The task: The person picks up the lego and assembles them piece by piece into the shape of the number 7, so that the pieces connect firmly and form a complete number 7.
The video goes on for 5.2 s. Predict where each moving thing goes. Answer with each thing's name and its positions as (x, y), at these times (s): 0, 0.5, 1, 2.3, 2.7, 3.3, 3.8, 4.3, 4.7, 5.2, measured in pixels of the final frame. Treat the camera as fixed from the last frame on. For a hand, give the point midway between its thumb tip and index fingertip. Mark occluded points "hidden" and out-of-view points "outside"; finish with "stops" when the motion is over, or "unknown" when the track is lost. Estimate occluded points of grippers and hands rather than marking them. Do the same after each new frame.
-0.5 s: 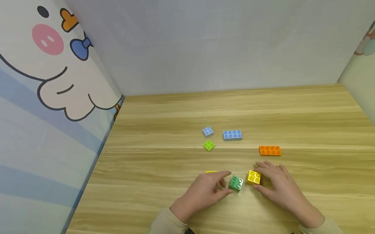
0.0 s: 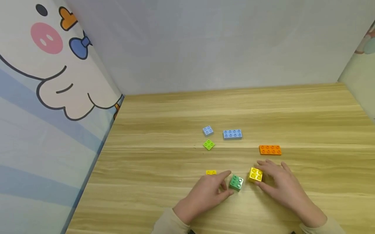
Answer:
yellow square lego brick: (255, 175) (256, 174) (254, 173) (246, 178) (243, 180) (242, 181) stops
left hand: (228, 179) (228, 179) (229, 179) (233, 182) stops
right hand: (249, 171) (249, 170) (249, 171) (239, 174) (237, 176) (235, 176) (234, 178) stops

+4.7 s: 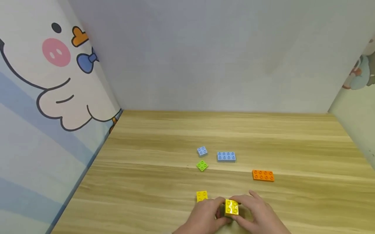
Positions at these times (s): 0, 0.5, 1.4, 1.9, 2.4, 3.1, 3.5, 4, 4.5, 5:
right hand: (223, 204) (225, 205) (225, 206) (224, 207) (223, 207) (223, 207) (226, 199) (212, 186) (203, 189) (200, 192)

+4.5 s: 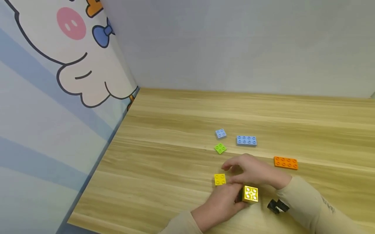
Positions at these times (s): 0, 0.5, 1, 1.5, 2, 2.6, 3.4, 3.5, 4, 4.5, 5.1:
yellow square lego brick: (220, 180) (220, 180) (220, 176) (219, 174) (221, 172) (238, 170) (253, 184) (254, 185) (255, 186) stops
right hand: (221, 171) (218, 174) (218, 172) (216, 172) (216, 170) (231, 169) (245, 181) (246, 182) (248, 184) stops

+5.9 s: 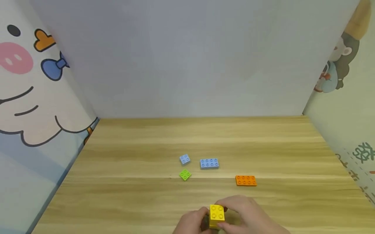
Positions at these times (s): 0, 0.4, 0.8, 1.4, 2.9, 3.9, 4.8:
right hand: (209, 212) (209, 215) (209, 216) (209, 217) (209, 216) (227, 192) (237, 178)

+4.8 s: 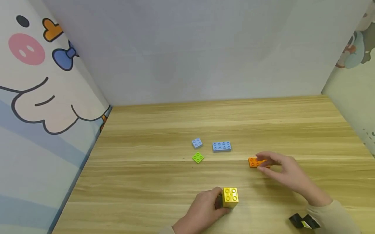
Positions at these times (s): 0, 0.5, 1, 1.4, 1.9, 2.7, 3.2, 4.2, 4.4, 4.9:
right hand: (251, 160) (252, 158) (253, 158) (255, 156) (257, 155) (256, 158) (256, 160) (255, 159) (255, 159) (249, 159)

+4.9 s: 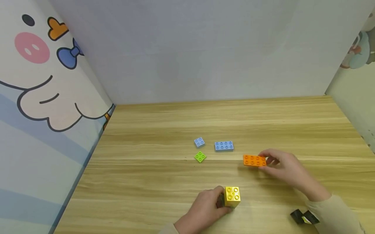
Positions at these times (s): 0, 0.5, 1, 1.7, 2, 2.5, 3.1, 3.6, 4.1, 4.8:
yellow square lego brick: (233, 195) (233, 195) (233, 197) (231, 203) stops
orange rectangular lego plate: (255, 161) (246, 167) (236, 180) (227, 192) (227, 193) stops
right hand: (252, 159) (244, 165) (237, 177) (228, 189) (228, 190) (227, 190) stops

